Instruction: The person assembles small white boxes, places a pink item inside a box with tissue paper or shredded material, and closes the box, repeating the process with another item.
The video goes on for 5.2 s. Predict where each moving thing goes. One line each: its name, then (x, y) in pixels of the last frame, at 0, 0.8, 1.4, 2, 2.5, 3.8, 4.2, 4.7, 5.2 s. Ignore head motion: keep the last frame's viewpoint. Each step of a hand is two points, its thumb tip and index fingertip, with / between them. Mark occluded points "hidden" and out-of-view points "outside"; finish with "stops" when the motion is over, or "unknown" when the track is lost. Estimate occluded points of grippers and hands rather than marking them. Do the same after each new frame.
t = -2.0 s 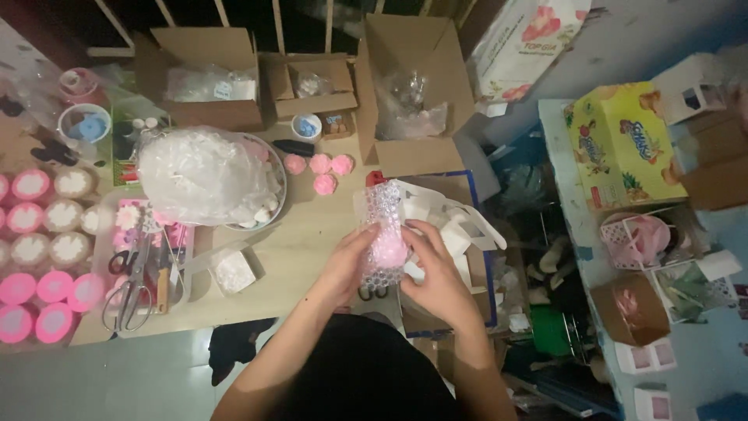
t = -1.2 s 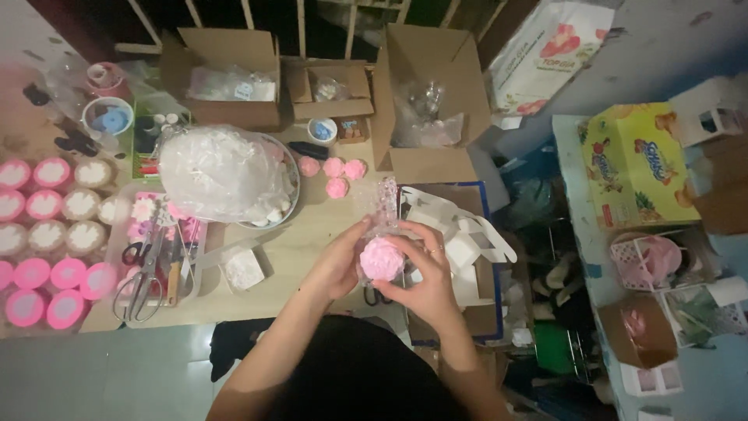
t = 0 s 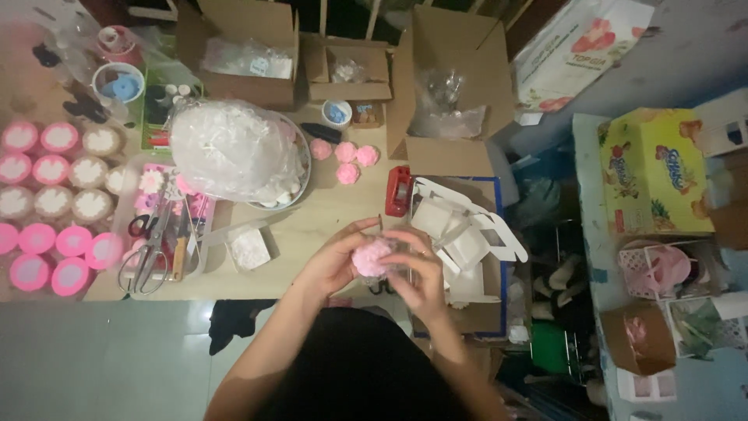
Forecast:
pink flower-shaped candle: (372, 257) (272, 256) (251, 251) (305, 214) (409, 219) (426, 211) (441, 217) (435, 195) (413, 187)
piece of bubble wrap: (373, 254) (272, 255) (251, 251) (305, 212) (409, 218) hidden hidden hidden hidden
small white window box: (249, 249) (249, 249) (244, 249) (305, 206) (427, 225) (431, 218) (449, 225) (441, 200) (417, 197)
left hand: (366, 237)/(378, 221) (236, 277)/(231, 274) (241, 261)/(235, 261) (306, 223)/(303, 213) (399, 216)/(403, 212) (408, 234)/(404, 191) (401, 228)/(393, 178) (433, 227)/(405, 170) (417, 220)/(377, 180)
right hand: (387, 272)/(382, 263) (279, 257)/(279, 256) (264, 252)/(269, 240) (314, 220)/(319, 210) (428, 294)/(508, 171) (443, 250)/(488, 187) (447, 249)/(482, 187) (442, 224)/(485, 185) (394, 248)/(458, 173)

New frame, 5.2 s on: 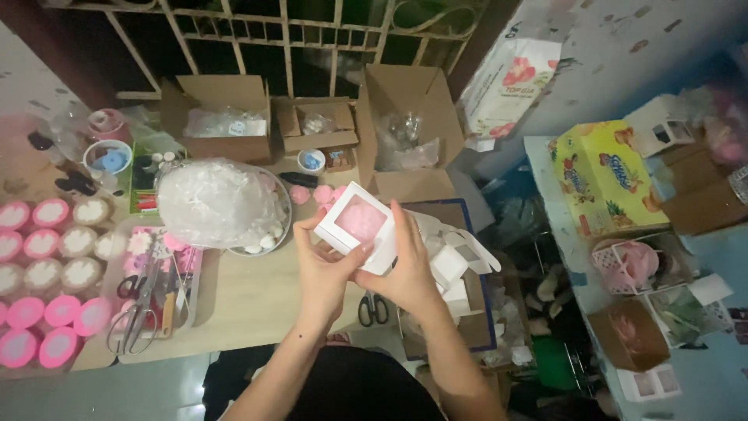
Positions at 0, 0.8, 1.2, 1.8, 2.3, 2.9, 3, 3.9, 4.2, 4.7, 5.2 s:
pink flower-shaped candle: (360, 219) (357, 224) (355, 223) (384, 253) (454, 324) outside outside (635, 414) (611, 396) stops
small white window box: (358, 225) (355, 230) (352, 229) (385, 254) (461, 327) outside outside (645, 414) (621, 400) stops
left hand: (367, 246)/(328, 217) (363, 251)/(328, 224) (361, 249)/(327, 223) (365, 291)/(361, 226) (424, 348)/(438, 291) (470, 345)/(480, 315) (455, 324)/(459, 302) (447, 322)/(446, 308) (420, 323)/(419, 314) (421, 358)/(422, 339) (443, 399)/(443, 369)
right hand: (352, 276)/(397, 201) (354, 277)/(390, 207) (353, 276)/(390, 208) (385, 302)/(402, 221) (432, 366)/(466, 312) outside outside outside/(656, 419) outside outside outside

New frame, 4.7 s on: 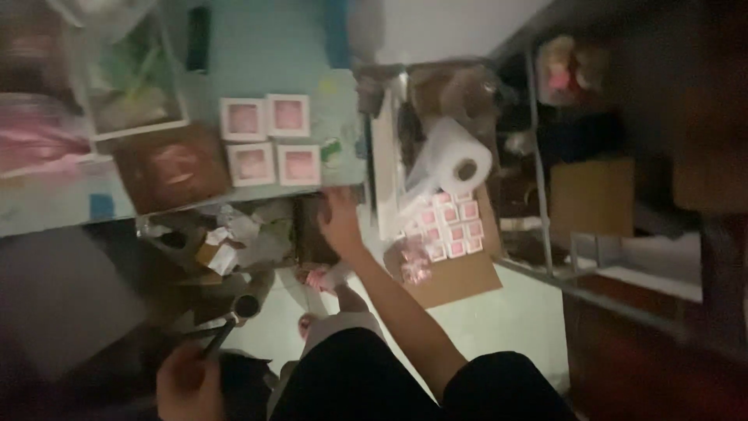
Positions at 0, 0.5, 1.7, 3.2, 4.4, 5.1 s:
left hand: (211, 359)/(189, 351) (248, 363)/(220, 350) (290, 352)/(268, 343) (409, 344)/(394, 312) (392, 333)/(387, 310) (336, 371)/(340, 343)
right hand: (323, 214)/(325, 186) (429, 342)/(429, 341) (450, 371)/(450, 370) (401, 321)/(383, 308) (363, 378)/(367, 361) (296, 411)/(288, 380)

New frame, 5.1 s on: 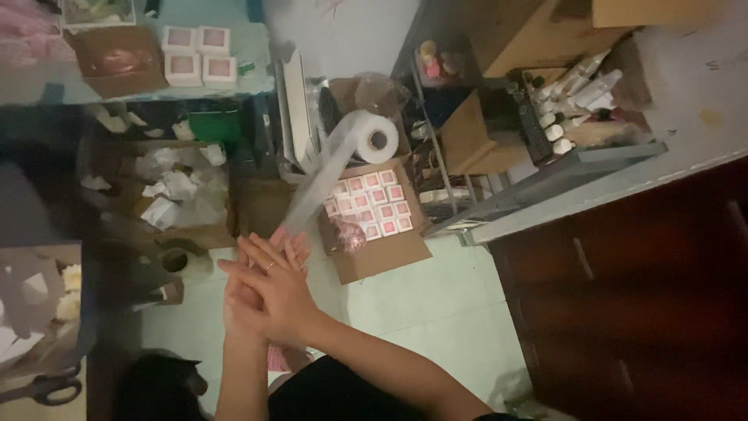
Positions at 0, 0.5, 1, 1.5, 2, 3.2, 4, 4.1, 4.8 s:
left hand: (277, 305)/(279, 281) (254, 296)/(246, 260) (188, 261)/(256, 241) (164, 270)/(246, 243) (105, 310)/(217, 276) outside/(62, 267) outside outside outside
right hand: (233, 303)/(223, 267) (230, 308)/(216, 272) (233, 308)/(212, 278) (224, 317)/(221, 303) (198, 353)/(181, 325) (119, 356)/(64, 336) outside outside outside

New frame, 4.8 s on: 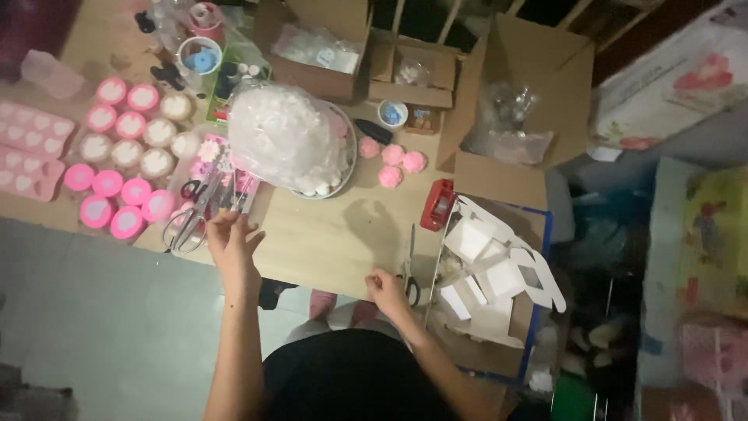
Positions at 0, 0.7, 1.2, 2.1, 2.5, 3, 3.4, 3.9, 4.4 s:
bunch of white shredded paper: hidden hidden hidden (276, 131) (286, 140) (269, 118) (263, 102) (290, 68) (392, 203)
left hand: (235, 218)/(229, 219) (266, 184)/(252, 165) (256, 162)/(237, 139) (283, 149)/(273, 137) (267, 141)/(264, 127) (274, 145)/(274, 136) (280, 144)/(278, 141) (257, 157)/(257, 128) (346, 145)/(358, 147)
right hand: (367, 275)/(369, 277) (476, 293)/(480, 286) (258, 184)/(243, 169) (273, 120)/(288, 131) (297, 161)/(309, 144) (258, 81)/(272, 99) (269, 44)/(270, 82) outside/(345, 29) (435, 184)/(423, 179)

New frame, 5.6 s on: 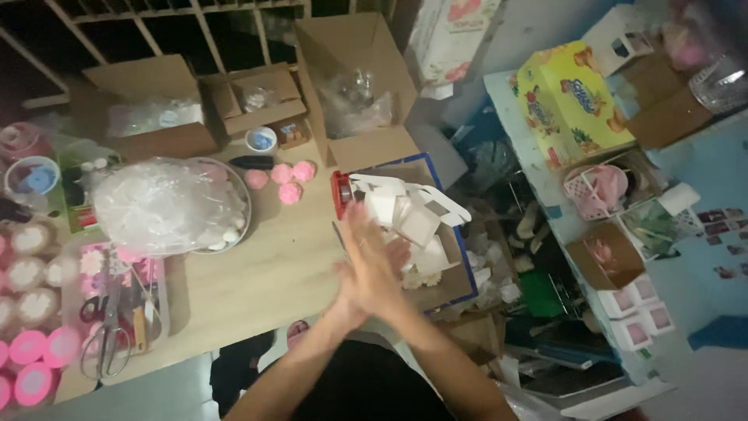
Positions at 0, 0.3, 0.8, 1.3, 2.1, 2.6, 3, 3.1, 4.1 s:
bunch of white shredded paper: hidden hidden hidden (404, 269) (398, 245) (399, 250) (397, 256) (397, 256) (397, 268)
small white window box: (417, 222) (417, 222) (415, 231) (414, 243) (400, 242) (402, 247) (398, 256) (398, 257) (400, 262)
left hand: (363, 254)/(383, 233) (344, 227)/(365, 215) (349, 237)/(351, 245) (405, 258)/(388, 224) (393, 253)/(380, 224) (386, 259)/(382, 217) (379, 253)/(383, 235) (381, 255)/(384, 233) (385, 252)/(385, 237)
right hand: (328, 272)/(343, 216) (354, 280)/(359, 259) (402, 244)/(406, 240) (421, 279)/(414, 271) (414, 252)/(422, 232) (413, 263)/(414, 255) (408, 265)/(409, 243) (413, 263)/(411, 242) (419, 275)/(407, 247)

